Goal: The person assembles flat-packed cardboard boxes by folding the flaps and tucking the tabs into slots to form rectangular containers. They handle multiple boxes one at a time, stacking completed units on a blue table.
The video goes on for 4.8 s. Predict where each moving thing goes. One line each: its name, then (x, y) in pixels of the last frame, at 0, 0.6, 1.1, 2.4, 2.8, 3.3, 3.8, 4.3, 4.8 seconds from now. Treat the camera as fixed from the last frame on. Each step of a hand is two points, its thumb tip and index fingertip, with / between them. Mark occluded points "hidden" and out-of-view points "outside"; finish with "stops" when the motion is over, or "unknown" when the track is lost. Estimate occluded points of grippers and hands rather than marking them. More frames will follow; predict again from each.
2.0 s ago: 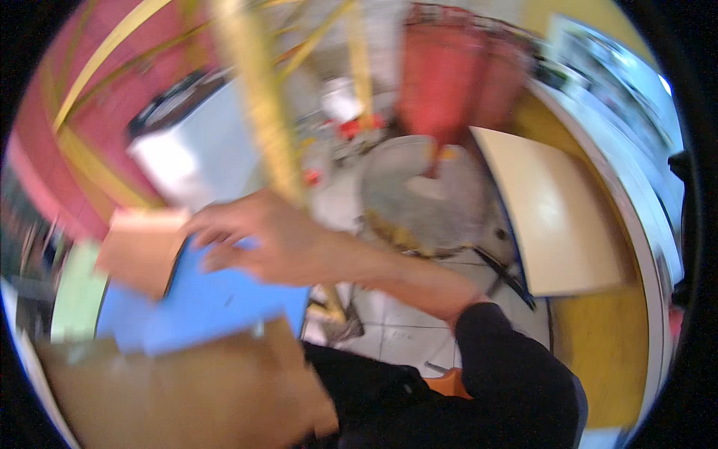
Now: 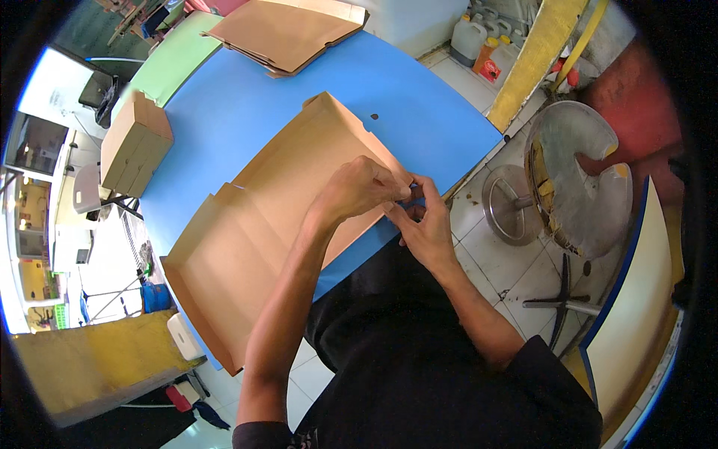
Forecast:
partly folded brown cardboard box: (269, 224) (274, 215) (273, 216) (272, 196) (232, 202) (234, 201) (233, 198) stops
left hand: (405, 188)/(389, 196) (388, 170)/(374, 181) (383, 172)/(374, 184) (351, 323)/(341, 300) (353, 274)/(345, 276) (314, 255)/(309, 269) (309, 253)/(311, 263) (305, 253)/(308, 265) (314, 260)/(313, 256)
right hand: (387, 206)/(404, 179) (405, 194)/(415, 175) (399, 191)/(412, 173) (394, 184)/(389, 169) (334, 232)/(326, 208) (321, 258)/(322, 231) (317, 260)/(315, 230) stops

